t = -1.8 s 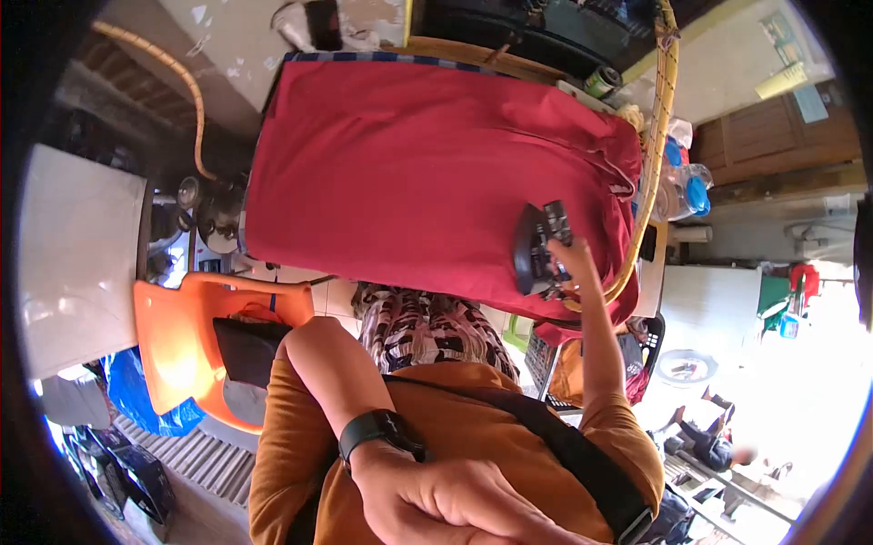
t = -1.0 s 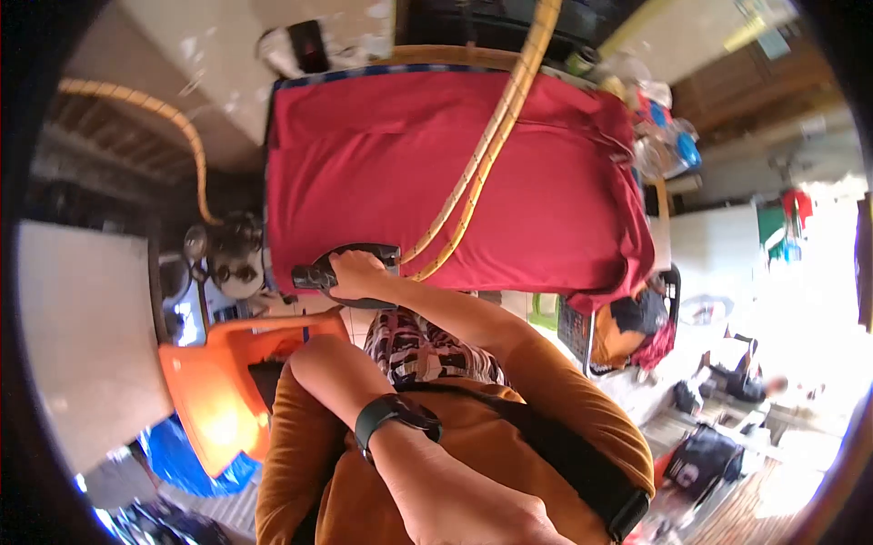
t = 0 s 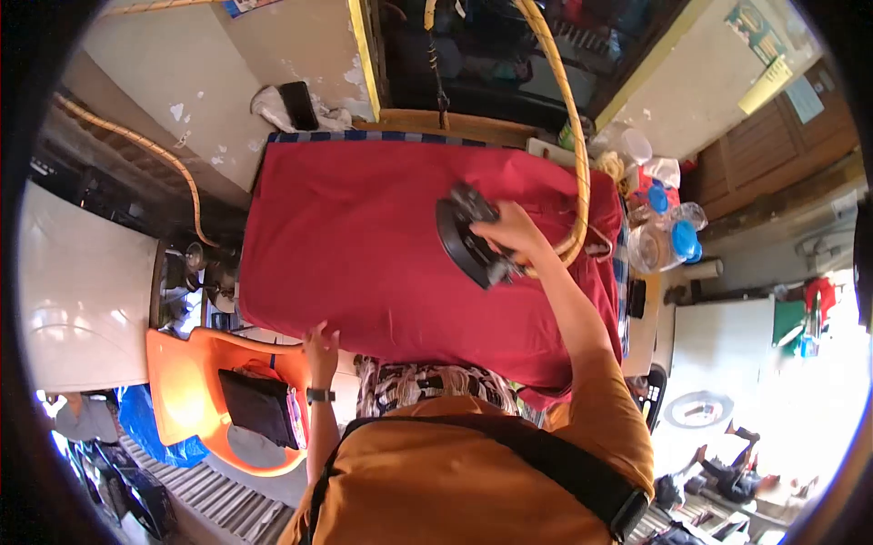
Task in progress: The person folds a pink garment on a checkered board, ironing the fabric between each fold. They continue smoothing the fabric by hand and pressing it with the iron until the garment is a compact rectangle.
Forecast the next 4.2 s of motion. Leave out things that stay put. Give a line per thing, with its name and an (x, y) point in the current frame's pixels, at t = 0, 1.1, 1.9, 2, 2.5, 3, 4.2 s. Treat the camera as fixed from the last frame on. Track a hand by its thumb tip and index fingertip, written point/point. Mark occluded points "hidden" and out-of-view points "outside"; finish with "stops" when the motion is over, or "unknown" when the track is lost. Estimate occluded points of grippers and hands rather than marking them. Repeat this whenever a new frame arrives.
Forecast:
pink garment: (416, 259) (446, 268) (417, 302) (412, 305) (408, 315) (406, 323) (414, 311)
black steam iron: (475, 236) (428, 159) stops
left hand: (337, 329)/(325, 319) (263, 317)/(254, 314) (270, 408)/(273, 402) (271, 412)/(269, 404) (256, 424)/(256, 428) (260, 435)/(256, 437) (261, 431)/(269, 431)
right hand: (479, 225)/(492, 233) (589, 384)/(594, 376) (560, 430)/(562, 425) (556, 441)/(558, 433) (603, 431)/(608, 428) (589, 435)/(594, 433) (588, 441)/(584, 435)

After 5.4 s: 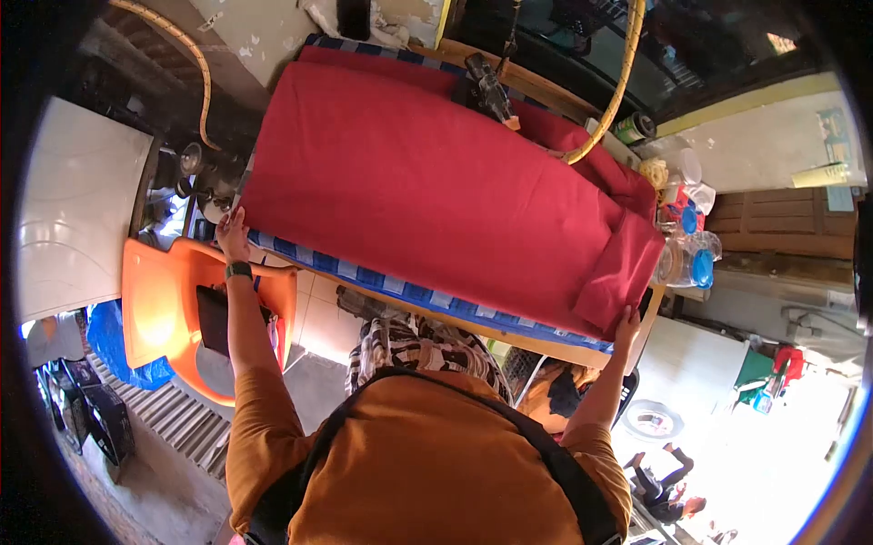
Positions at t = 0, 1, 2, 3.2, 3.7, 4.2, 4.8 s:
pink garment: (443, 198) (435, 182) stops
black steam iron: (486, 93) (451, 52) (482, 259) (405, 178) (308, 109) (319, 153) (579, 257)
left hand: (240, 204)/(227, 206) (300, 389)/(293, 389) (247, 209)/(249, 208) (279, 107)/(272, 112) (233, 207)/(227, 213) (228, 146)/(225, 143) (256, 218)/(246, 215)
right hand: (628, 301)/(631, 298) (437, 53)/(455, 21) (472, 266)/(483, 260) (383, 160)/(402, 156) (282, 95)/(298, 100) (302, 138)/(321, 119) (589, 240)/(588, 246)

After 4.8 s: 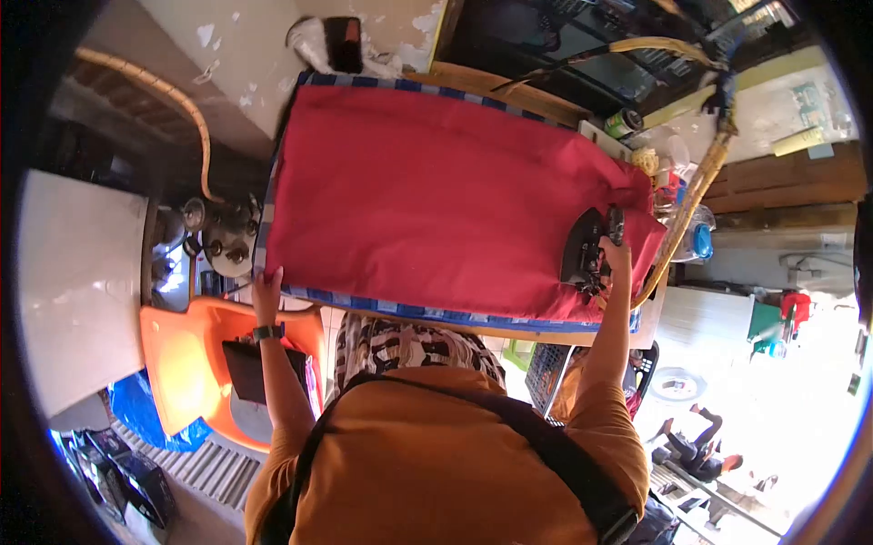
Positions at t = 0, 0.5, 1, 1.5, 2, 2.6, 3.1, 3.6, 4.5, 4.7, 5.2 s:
pink garment: (450, 198) (450, 198) (463, 214) (478, 227) (439, 228) (399, 205) (437, 213) (496, 237) (489, 219) (489, 224) (496, 229)
black steam iron: (592, 252) (350, 256) (582, 299) (608, 313) (550, 267) (354, 238) (295, 282) (569, 313) (642, 306) (639, 298) (636, 293)
left hand: (280, 267)/(268, 266) (258, 274)/(256, 271) (255, 268)/(257, 267) (269, 328)/(256, 322) (283, 325)/(270, 325) (274, 191)/(274, 189) (278, 176)/(273, 174) (244, 174)/(224, 166) (370, 283)/(343, 288) (387, 295)/(365, 289) (354, 258)/(360, 238)
right hand: (601, 237)/(601, 242) (339, 263)/(346, 253) (581, 291)/(589, 289) (611, 310)/(615, 301) (558, 257)/(560, 237) (360, 232)/(370, 208) (292, 300)/(296, 276) (560, 321)/(576, 283) (637, 302)/(631, 278) (635, 286)/(641, 263) (584, 314)/(587, 309)

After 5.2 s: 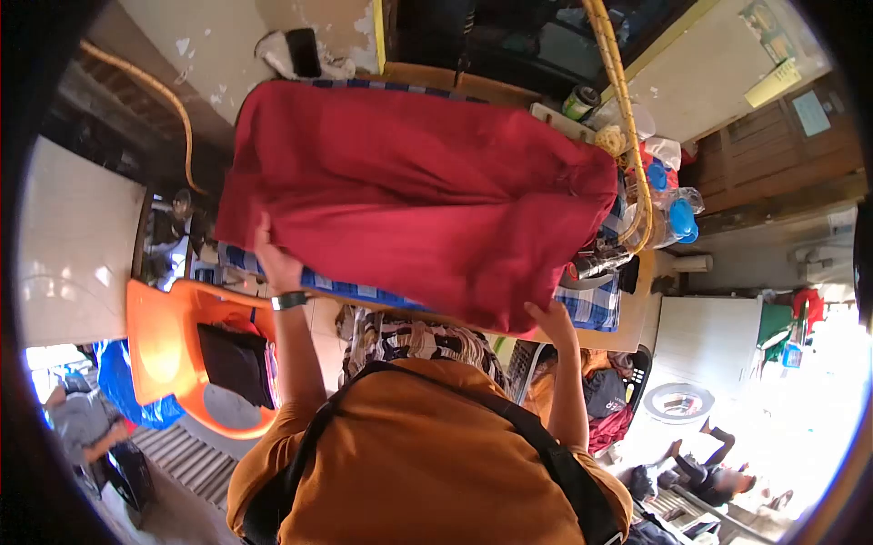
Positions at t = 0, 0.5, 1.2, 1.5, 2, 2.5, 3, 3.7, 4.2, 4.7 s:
pink garment: (416, 198) (428, 64) (409, 191) (402, 194) (399, 190) (383, 186) (368, 201) (404, 188) (417, 192) (399, 188)
black steam iron: (593, 266) (593, 266) (593, 266) (593, 266) (564, 258) (477, 264) (446, 235) (453, 285) (593, 259) (596, 245)
left hand: (267, 212)/(278, 198) (178, 41)/(188, 32) (258, 200)/(249, 201) (320, 230)/(313, 229) (397, 277)/(380, 270) (371, 282)/(367, 280) (363, 287)/(360, 283) (325, 276)/(317, 276) (390, 302)/(383, 289) (392, 295)/(394, 282)
right hand: (532, 298)/(539, 295) (688, 130)/(692, 123) (450, 304)/(446, 302) (563, 281)/(558, 246) (569, 259)/(565, 228) (479, 249)/(499, 257) (450, 225)/(457, 220) (454, 289)/(461, 256) (601, 254)/(602, 241) (506, 287)/(512, 255)

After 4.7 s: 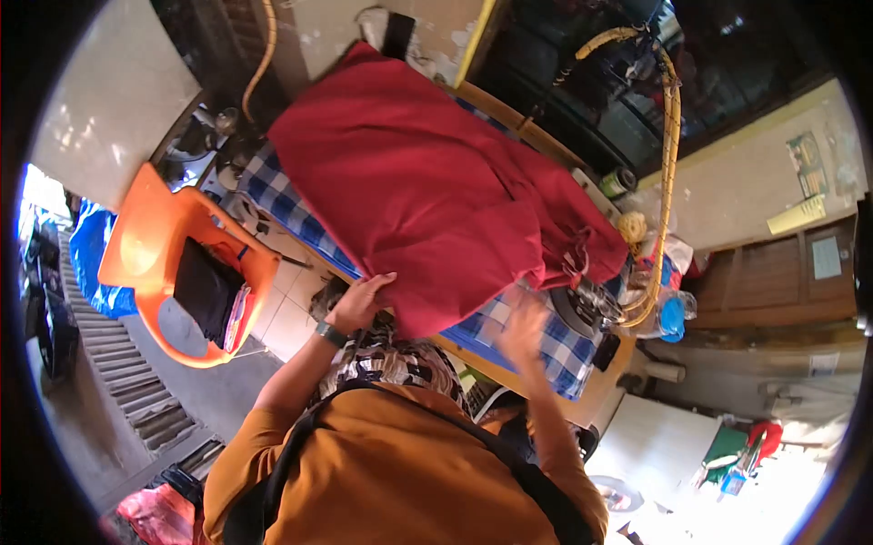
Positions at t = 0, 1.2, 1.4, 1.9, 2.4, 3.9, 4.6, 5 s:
pink garment: (436, 191) (248, 366) (240, 363) (313, 299) (363, 255) (299, 184) (295, 170) (287, 164)
left hand: (390, 284)/(396, 273) (102, 209)/(109, 188) (109, 249)/(124, 240) (243, 333)/(247, 301) (303, 339)/(305, 330) (183, 329)/(184, 325) (188, 334)/(192, 326) (185, 352)/(191, 344)
right hand: (495, 318)/(514, 289) outside outside (340, 450)/(332, 440) (448, 318)/(467, 307) (378, 49)/(388, 49) (360, 60)/(365, 64) (382, 35)/(388, 38)

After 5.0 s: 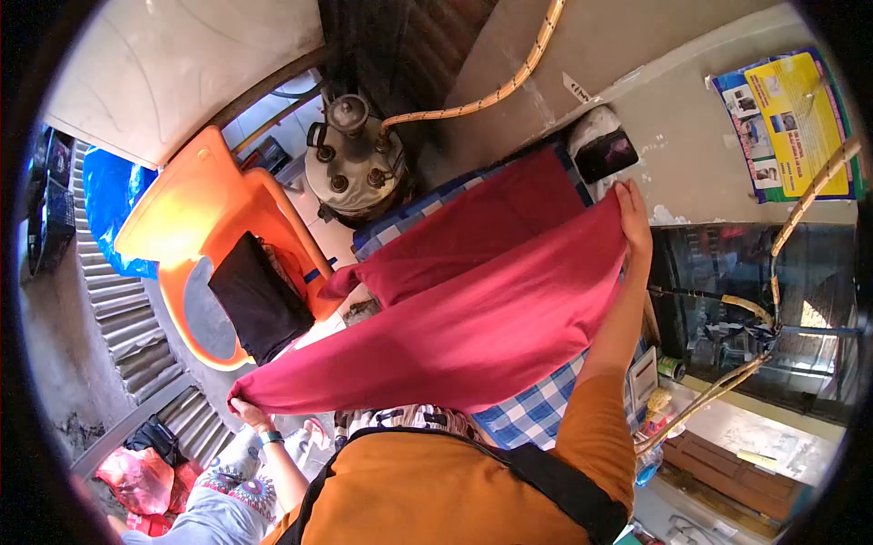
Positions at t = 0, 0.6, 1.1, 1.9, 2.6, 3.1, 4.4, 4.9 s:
pink garment: (464, 313) (449, 293) (487, 292) (589, 491) (615, 467) (559, 344) (540, 367) (560, 368)
left hand: (232, 391)/(237, 379) (258, 351)/(251, 342) (379, 272)/(367, 249) (426, 388)/(441, 370) (636, 308)/(687, 291) (424, 240)/(390, 223) (442, 281)/(458, 260) (564, 228)/(576, 216)
right hand: (618, 183)/(615, 180) (541, 155)/(549, 151) (562, 166)/(580, 160) (672, 543)/(682, 533) (697, 492)/(698, 489) (571, 459)/(565, 464) (598, 472)/(607, 476) (642, 419)/(645, 417)

